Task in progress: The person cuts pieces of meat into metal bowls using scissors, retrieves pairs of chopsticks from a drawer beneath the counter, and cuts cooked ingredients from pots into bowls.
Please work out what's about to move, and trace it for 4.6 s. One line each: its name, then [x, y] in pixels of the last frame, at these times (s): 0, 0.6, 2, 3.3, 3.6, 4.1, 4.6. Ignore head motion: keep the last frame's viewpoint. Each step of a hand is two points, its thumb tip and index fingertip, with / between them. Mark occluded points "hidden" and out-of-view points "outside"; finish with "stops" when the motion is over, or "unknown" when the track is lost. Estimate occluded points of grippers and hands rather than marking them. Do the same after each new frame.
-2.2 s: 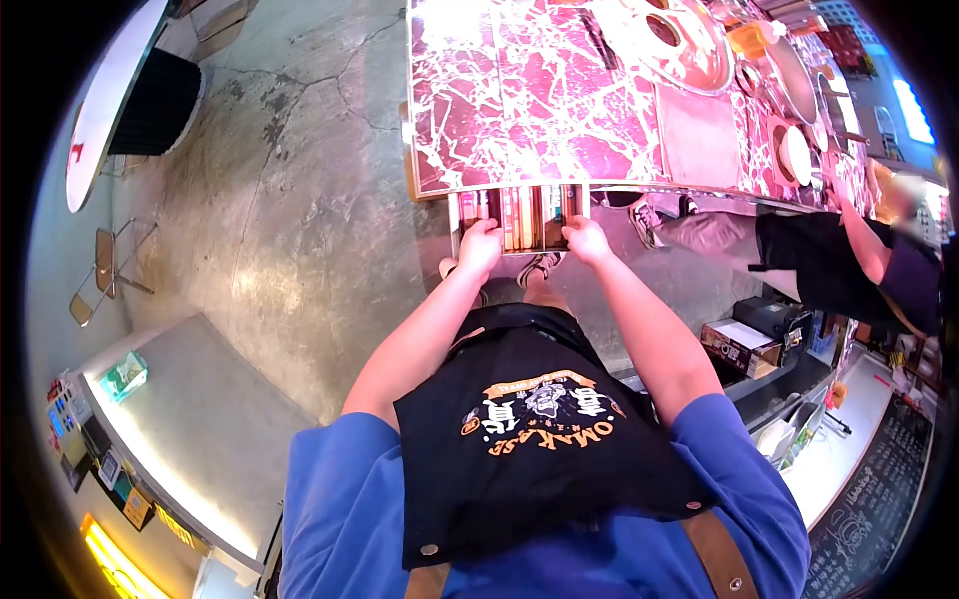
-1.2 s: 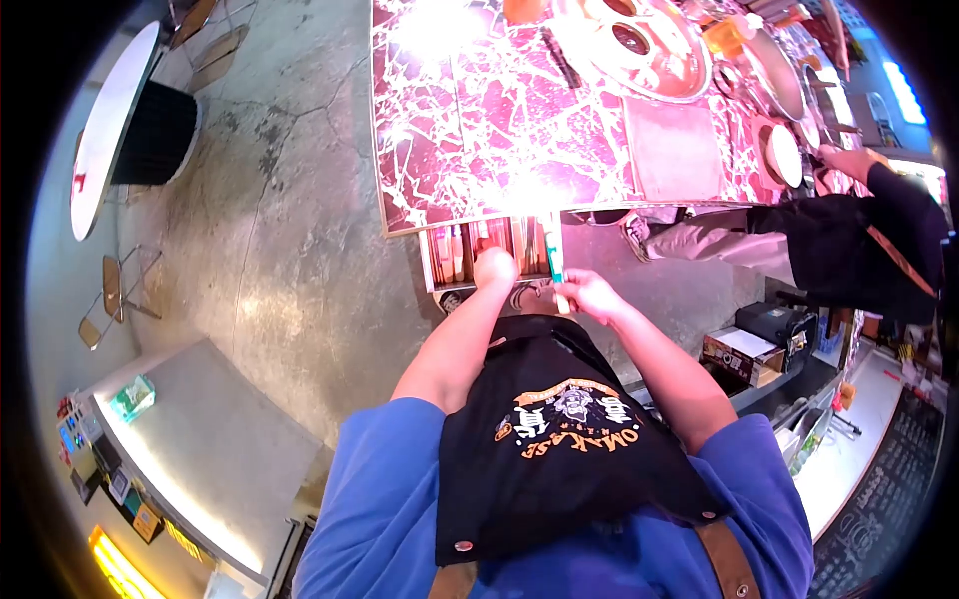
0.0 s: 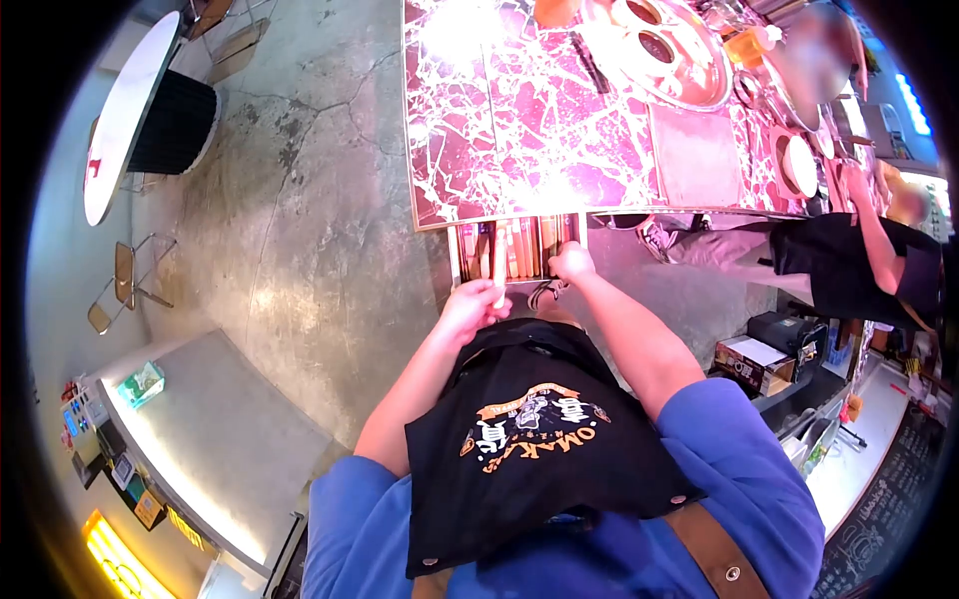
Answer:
wooden utensil drawer: [517, 249] [517, 249] [517, 249] [532, 238] stops
chopsticks in pink wrapper: [499, 264] [538, 228] hidden hidden hidden hidden hidden
chopsticks in yellow-green wrapper: [566, 234] [612, 267] outside hidden hidden hidden hidden
small steel bowl: hidden hidden hidden [710, 523] [701, 516] [750, 458] [798, 380]
left hand: [499, 286]/[503, 292] [509, 309]/[510, 314] [461, 329]/[464, 321] [534, 268]/[538, 268] [570, 262]/[563, 248] [594, 296]/[586, 296] [791, 334]/[780, 338]
right hand: [555, 259]/[560, 257] [581, 343]/[581, 335] outside [701, 512]/[703, 514] [703, 513]/[701, 515] [740, 507]/[740, 508] [798, 397]/[799, 400]

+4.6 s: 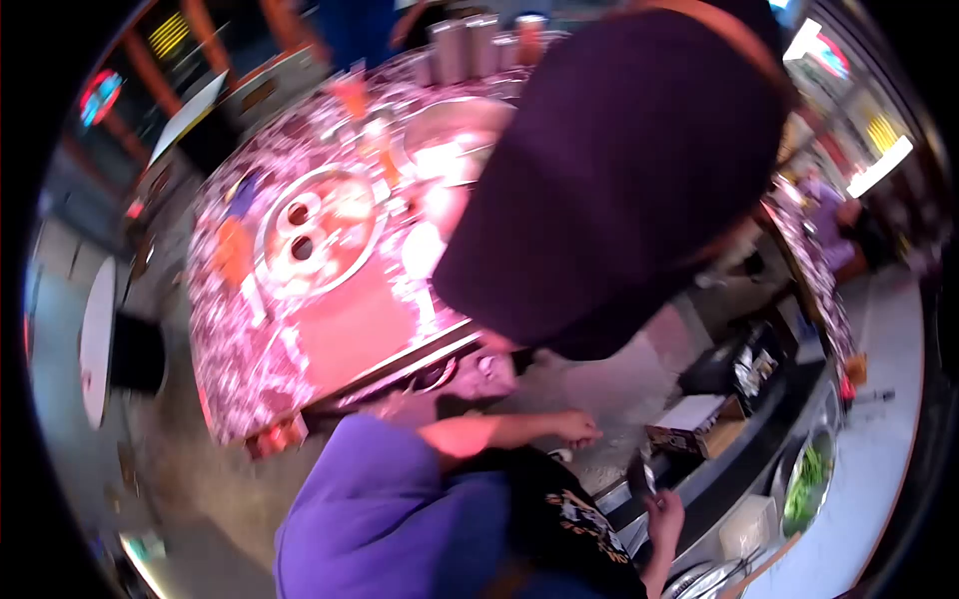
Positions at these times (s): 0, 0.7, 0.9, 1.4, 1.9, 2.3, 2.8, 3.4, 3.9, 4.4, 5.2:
small steel bowl: [641, 479] [727, 345] [735, 300] [708, 162] stops
black-handled kitchen scissors: hidden [717, 156] [717, 156] [717, 156] [708, 148] [716, 134] [708, 114] [715, 114] [718, 106] [711, 113] [708, 117]
thin two-pronged metal fork: hidden hidden hidden [686, 138] [686, 138] [686, 138] [690, 136] [697, 132] [705, 132] [704, 131] [697, 122]
left hand: [598, 431]/[585, 442] [709, 332]/[706, 341] [713, 297]/[712, 300] [695, 166]/[696, 170] [678, 154]/[674, 152] [678, 154]/[678, 155] [693, 140]/[690, 141] [698, 137]/[697, 140] [709, 141]/[709, 141] [708, 140]/[707, 139] [699, 127]/[699, 127]
right hand: [648, 502]/[656, 503] [734, 368]/[737, 364] [747, 320]/[749, 314] [744, 184]/[743, 175] [725, 163]/[719, 147] [730, 138]/[722, 132] [721, 116]/[717, 116] [727, 113]/[723, 113] [733, 104]/[726, 101] [723, 112]/[717, 109] [722, 118]/[715, 116]

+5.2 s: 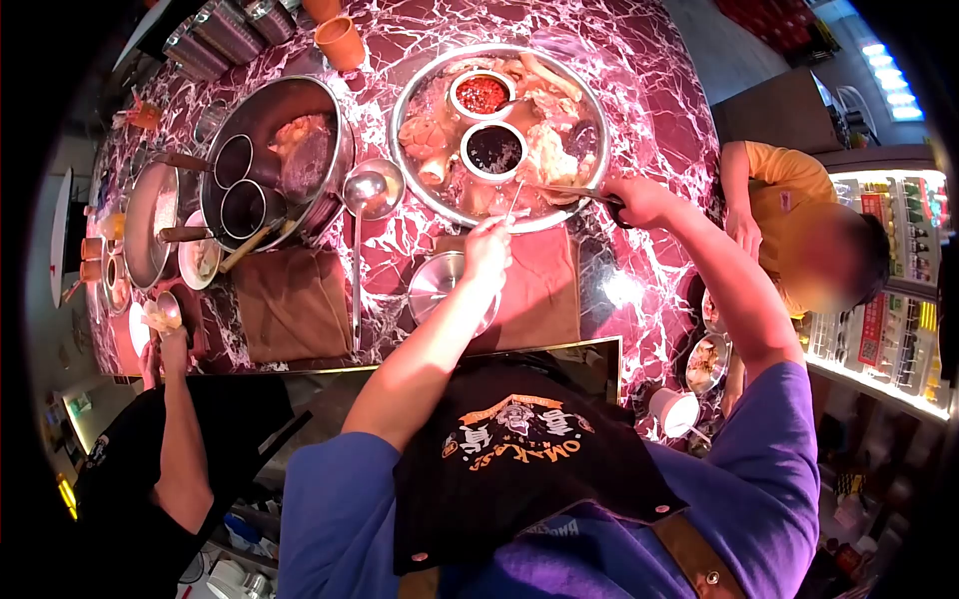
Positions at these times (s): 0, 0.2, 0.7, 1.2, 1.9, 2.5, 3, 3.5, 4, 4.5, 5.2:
black-handled kitchen scissors: [584, 193] [589, 198] [586, 207] [523, 278] [508, 316] [549, 212] [562, 237] [511, 252] hidden hidden [539, 278]
thin two-pronged metal fork: [512, 207] [510, 199] [488, 214] [415, 295] [374, 332] [393, 304] [387, 310] [224, 228] [201, 306] hidden hidden
flat mesh skimmer with wooden handle: [304, 172] [304, 172] [304, 172] [304, 172] [304, 172] [304, 172] [304, 172] [304, 172] [298, 175] [311, 155] [300, 152]
left hand: [507, 221]/[512, 218] [498, 217]/[505, 216] [486, 224]/[494, 223] [390, 316]/[404, 316] [381, 351]/[392, 351] [390, 321]/[390, 319] [370, 309]/[371, 314] [242, 251]/[244, 249] [207, 309]/[219, 313] [192, 217]/[189, 216] [187, 194]/[187, 195]
right hand: [617, 212]/[606, 197] [615, 225]/[606, 197] [615, 229]/[603, 211] [539, 338]/[536, 291] [503, 391]/[501, 351] [561, 258]/[548, 230] [556, 281]/[549, 245] [466, 281]/[460, 257] [225, 270]/[223, 258] [272, 183]/[290, 176] [286, 200]/[281, 189]

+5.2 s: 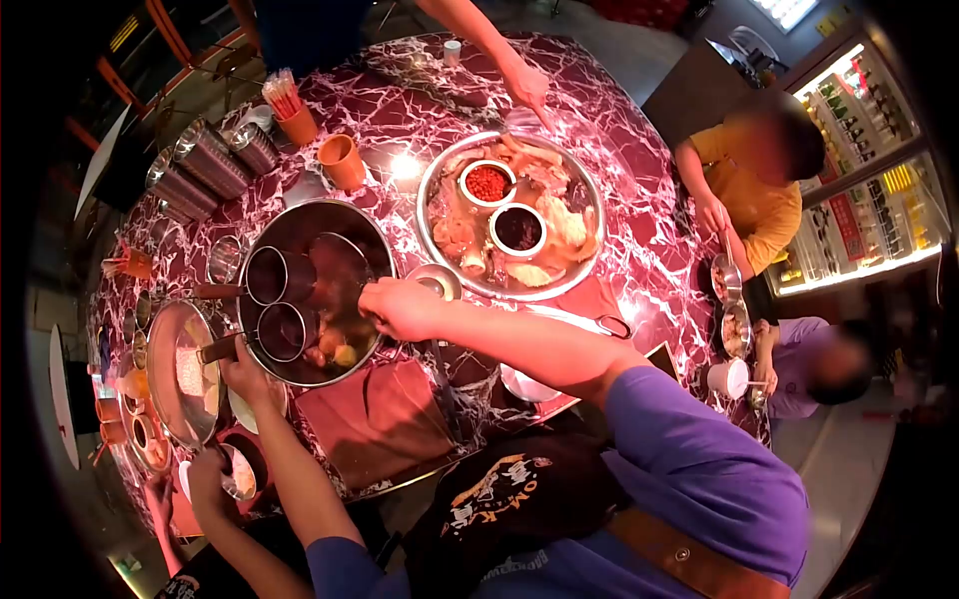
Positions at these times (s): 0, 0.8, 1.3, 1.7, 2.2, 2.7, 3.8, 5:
black-handled kitchen scissors: [587, 320] [587, 320] [587, 320] [587, 320] [587, 320] [587, 320] [612, 369] [423, 338]
thin two-pronged metal fork: hidden [297, 423] [314, 361] [308, 342] [334, 333] [342, 333] [315, 353] [333, 403]
flat mesh skimmer with wooden handle: [342, 276] [340, 256] [343, 277] [345, 260] [347, 260] [344, 276] stops
left hand: [237, 336]/[234, 338] [302, 441]/[301, 434] [295, 382]/[297, 378] [302, 356]/[302, 360] [329, 347]/[331, 344] [333, 340]/[342, 337] [322, 389]/[322, 378] [336, 435]/[334, 423]
right hand: [377, 319]/[369, 310] [362, 285]/[353, 280] [374, 345]/[364, 337] [383, 278]/[373, 271] [393, 268]/[384, 251] [580, 313]/[580, 298] [618, 394]/[617, 385] [455, 401]/[452, 356]

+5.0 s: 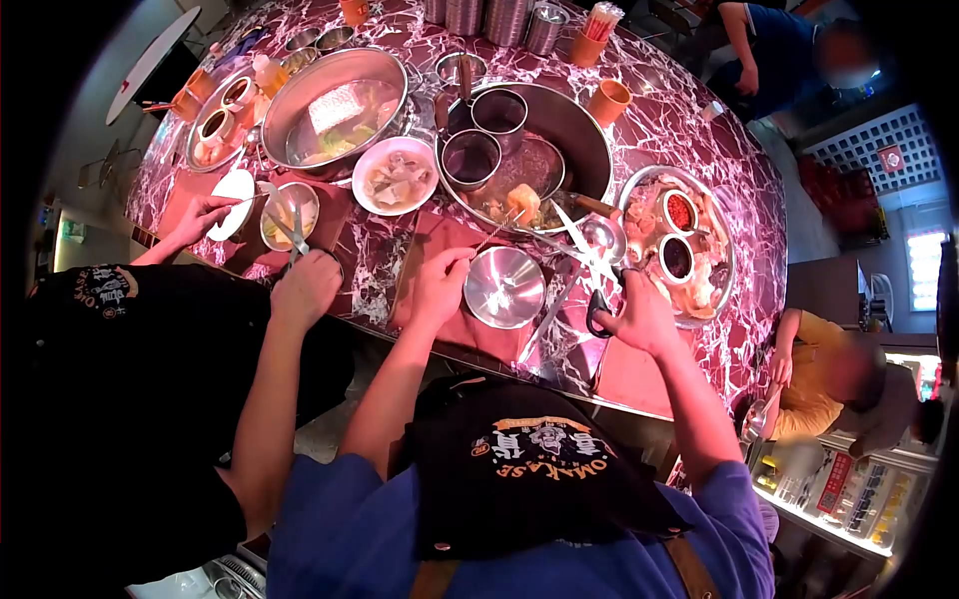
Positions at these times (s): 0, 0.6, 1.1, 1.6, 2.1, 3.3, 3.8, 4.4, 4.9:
black-handled kitchen scissors: [590, 261] [548, 313] [623, 245] [533, 181] [548, 174] [556, 175] [578, 245] [570, 287] [593, 191]
thin two-pronged metal fork: [491, 237] [469, 314] [460, 254] [433, 262] [439, 260] [450, 248] [471, 275] [480, 300] [487, 221]
left hand: [466, 261]/[471, 252] [433, 341]/[436, 335] [435, 285]/[438, 278] [416, 296]/[417, 288] [421, 294]/[424, 288] [425, 281]/[427, 276] [451, 293]/[456, 285] [458, 319]/[462, 309] [461, 252]/[463, 244]
right hand: [598, 317]/[625, 286] [566, 349]/[574, 329] [649, 282]/[646, 247] [566, 187]/[552, 177] [582, 194]/[567, 176] [598, 178]/[579, 169] [627, 270]/[606, 240] [602, 325]/[599, 282] [623, 212]/[610, 190]

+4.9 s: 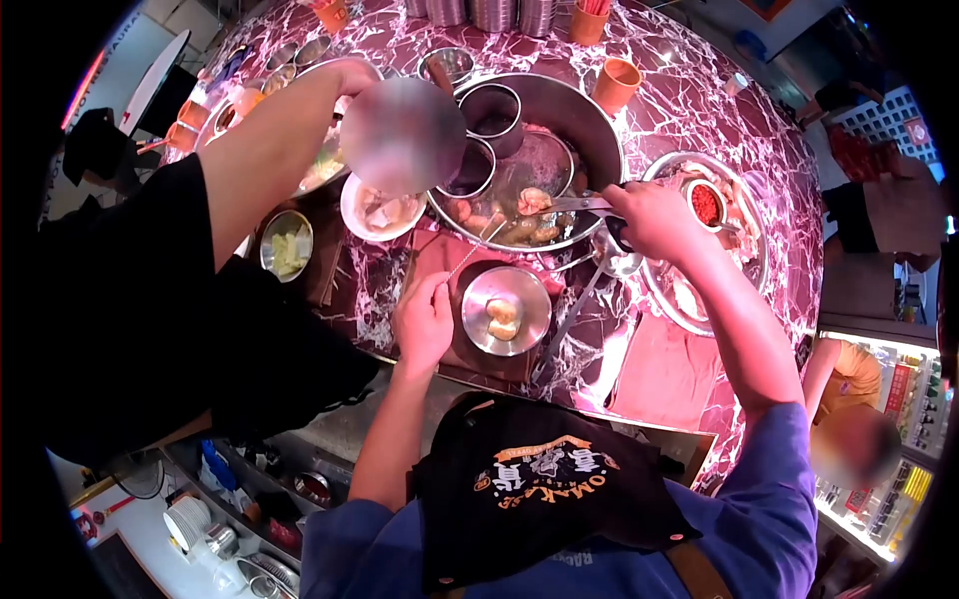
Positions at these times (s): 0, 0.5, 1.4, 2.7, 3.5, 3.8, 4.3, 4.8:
black-handled kitchen scissors: [592, 205] [591, 134] [599, 207] [631, 297] [627, 238] [620, 258] [508, 136] [511, 110]
thin two-pronged metal fork: [474, 249] [570, 198] hidden [448, 69] hidden hidden [447, 174] [428, 226]
flat mesh skimmer with wooden handle: [535, 165] [535, 165] [516, 180] [525, 189] stops
cylindrical strainer basket with wooden handle: [490, 112] [490, 112] [490, 112] [491, 112] [561, 117] [567, 134] stops
left hand: [446, 286]/[448, 276] [592, 227]/[591, 233] [409, 211]/[425, 209] [457, 95]/[412, 72] [574, 29]/[570, 32] [603, 64]/[601, 63] [438, 188]/[453, 187] [418, 267]/[424, 255]
right hand: [630, 225]/[614, 199] [620, 150]/[608, 130] [649, 222]/[629, 198] [663, 340]/[653, 298] [657, 286]/[655, 249] [650, 298]/[647, 261] [514, 131]/[520, 118] [520, 114]/[518, 109]

